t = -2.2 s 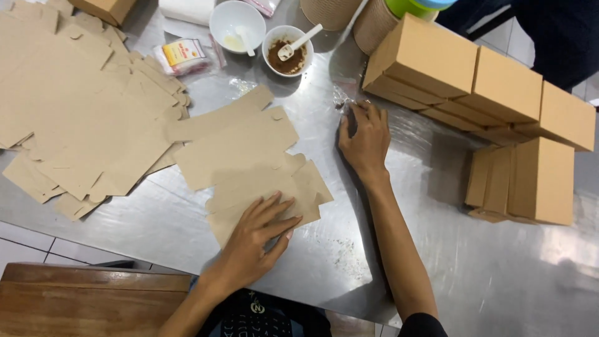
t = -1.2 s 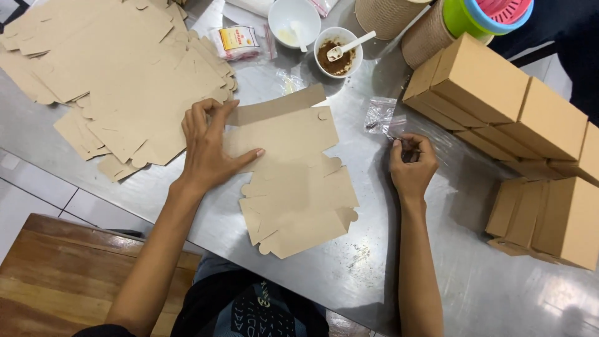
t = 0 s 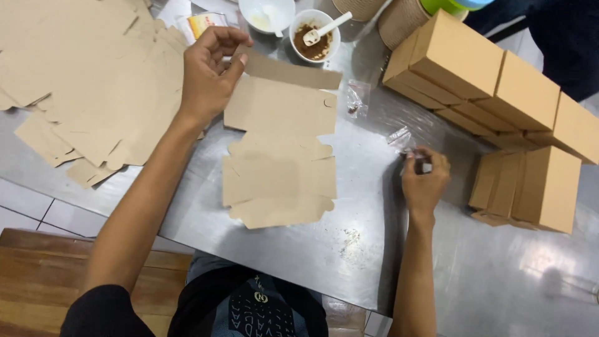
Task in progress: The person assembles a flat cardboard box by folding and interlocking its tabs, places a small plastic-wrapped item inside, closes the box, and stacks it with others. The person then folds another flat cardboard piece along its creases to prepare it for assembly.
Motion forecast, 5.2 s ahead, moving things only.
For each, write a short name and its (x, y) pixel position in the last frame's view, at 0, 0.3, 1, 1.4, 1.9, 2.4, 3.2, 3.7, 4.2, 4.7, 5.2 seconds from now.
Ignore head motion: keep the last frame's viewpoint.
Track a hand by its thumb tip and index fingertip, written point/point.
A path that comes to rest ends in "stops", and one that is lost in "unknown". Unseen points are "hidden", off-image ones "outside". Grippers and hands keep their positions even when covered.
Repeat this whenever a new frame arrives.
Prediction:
flat die-cut cardboard box blank: (281, 145) (297, 157) (291, 188) (308, 183) (306, 184) (301, 180) (294, 175) stops
small clear zip bag with dark item: (402, 142) (412, 154) (412, 154) (412, 154) (412, 154) (412, 154) (412, 154) hidden hidden hidden hidden
left hand: (246, 54)/(244, 38) (275, 80)/(277, 68) (313, 225)/(307, 183) (315, 237)/(333, 185) (321, 239)/(334, 179) (351, 210)/(356, 171) (342, 214)/(345, 169) (338, 212)/(342, 164) (338, 214)/(344, 164) (335, 213)/(342, 168) (325, 206)/(337, 173)
right hand: (413, 155)/(417, 148) (369, 137)/(387, 112) (364, 204)/(368, 212) (379, 215)/(375, 205) (365, 208)/(367, 194) (349, 208)/(352, 196) (386, 180)/(393, 167) unknown

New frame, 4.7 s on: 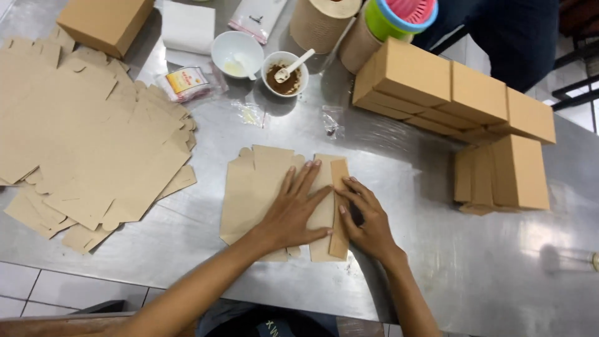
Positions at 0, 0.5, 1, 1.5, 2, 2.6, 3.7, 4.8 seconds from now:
flat die-cut cardboard box blank: (285, 203) (288, 204) (300, 201) (300, 200) (300, 202) (315, 203) (328, 206) (328, 199)
left hand: (332, 232)/(331, 188) (322, 227)/(327, 193) (323, 225)/(330, 189) (325, 229)/(333, 188) (327, 229)/(331, 182) (332, 219)/(340, 175) (326, 218)/(334, 172) (328, 204)/(344, 178)
right hand: (339, 205)/(335, 189) (335, 213)/(347, 184) (363, 208)/(365, 185) (364, 209)/(365, 186) (363, 201)/(358, 187) (377, 196)/(373, 185) (382, 196)/(381, 179) (379, 217)/(379, 192)

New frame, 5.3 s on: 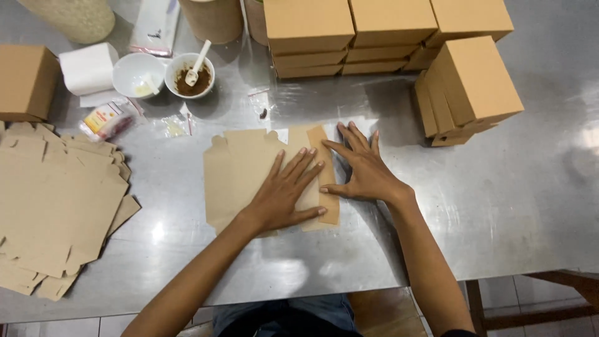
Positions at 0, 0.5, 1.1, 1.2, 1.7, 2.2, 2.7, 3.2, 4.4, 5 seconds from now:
flat die-cut cardboard box blank: (271, 180) (259, 185) stops
left hand: (326, 214)/(324, 166) (313, 220)/(310, 169) (313, 220)/(308, 164) (313, 220)/(308, 164) (314, 219)/(307, 163) (313, 219)/(308, 163) (313, 221)/(306, 161) (312, 221)/(306, 160) (314, 222)/(304, 150) (313, 221)/(306, 158)
right hand: (325, 194)/(323, 143) (316, 202)/(314, 144) (315, 158)/(316, 143) (316, 166)/(316, 142) (319, 208)/(321, 135) (318, 202)/(320, 134) (315, 163)/(324, 128) (316, 166)/(326, 129) (311, 181)/(315, 138) (322, 175)/(319, 138)

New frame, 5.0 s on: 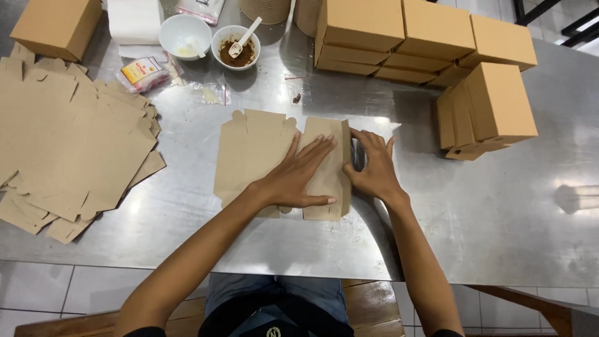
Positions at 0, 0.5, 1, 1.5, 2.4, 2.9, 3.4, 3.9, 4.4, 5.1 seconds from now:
flat die-cut cardboard box blank: (284, 166) (286, 165) (284, 164) (274, 167) (273, 167) (275, 167) (276, 170) (281, 168) (297, 165) (291, 166)
left hand: (336, 204)/(338, 145) (335, 211)/(339, 159) (322, 170)/(319, 135) (324, 164)/(316, 127) (323, 166)/(314, 126) (320, 165)/(316, 123) (317, 164)/(317, 122) (316, 161)/(319, 122) (282, 128)/(248, 79) (291, 170)/(291, 142)
right hand: (345, 165)/(348, 130) (358, 148)/(357, 131) (355, 151)/(351, 144) (344, 162)/(342, 153) (342, 160)/(342, 152) (351, 146)/(353, 143) (353, 150)/(352, 147) (358, 144)/(357, 141) (369, 141)/(365, 131) (367, 135)/(367, 128)

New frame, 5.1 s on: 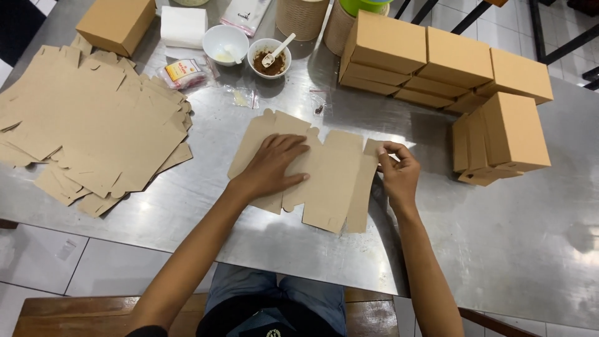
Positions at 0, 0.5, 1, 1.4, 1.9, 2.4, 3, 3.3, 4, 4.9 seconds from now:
flat die-cut cardboard box blank: (305, 171) (287, 174) (287, 174) stops
left hand: (305, 175)/(308, 149) (321, 185)/(321, 149) (342, 200)/(346, 147) (338, 215)/(343, 154) (336, 220)/(343, 152) stops
right hand: (381, 150)/(381, 143) (355, 170)/(357, 149) (342, 177)/(341, 160) (333, 208)/(346, 146) (337, 186)/(350, 139) (347, 156)/(351, 139) (344, 175)/(350, 141) (338, 195)/(347, 140) (343, 183)/(355, 136) (337, 195)/(354, 138)

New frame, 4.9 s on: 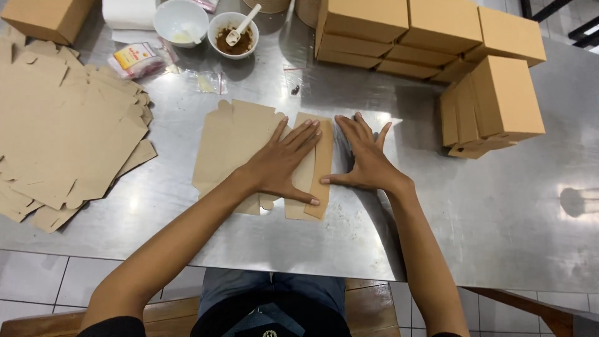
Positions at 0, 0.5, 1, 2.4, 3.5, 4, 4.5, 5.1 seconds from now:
left hand: (320, 210)/(323, 135) (319, 210)/(324, 136) (319, 210)/(322, 137) (317, 214)/(323, 136) (317, 213)/(323, 137) (318, 213)/(324, 136) (322, 204)/(323, 135) (315, 164)/(314, 144)
right hand: (321, 183)/(335, 119) (321, 191)/(335, 116) (327, 154)/(340, 108) (320, 196)/(334, 118) (329, 150)/(342, 108) (321, 188)/(340, 112) (321, 189)/(339, 118) (331, 138)/(338, 123)

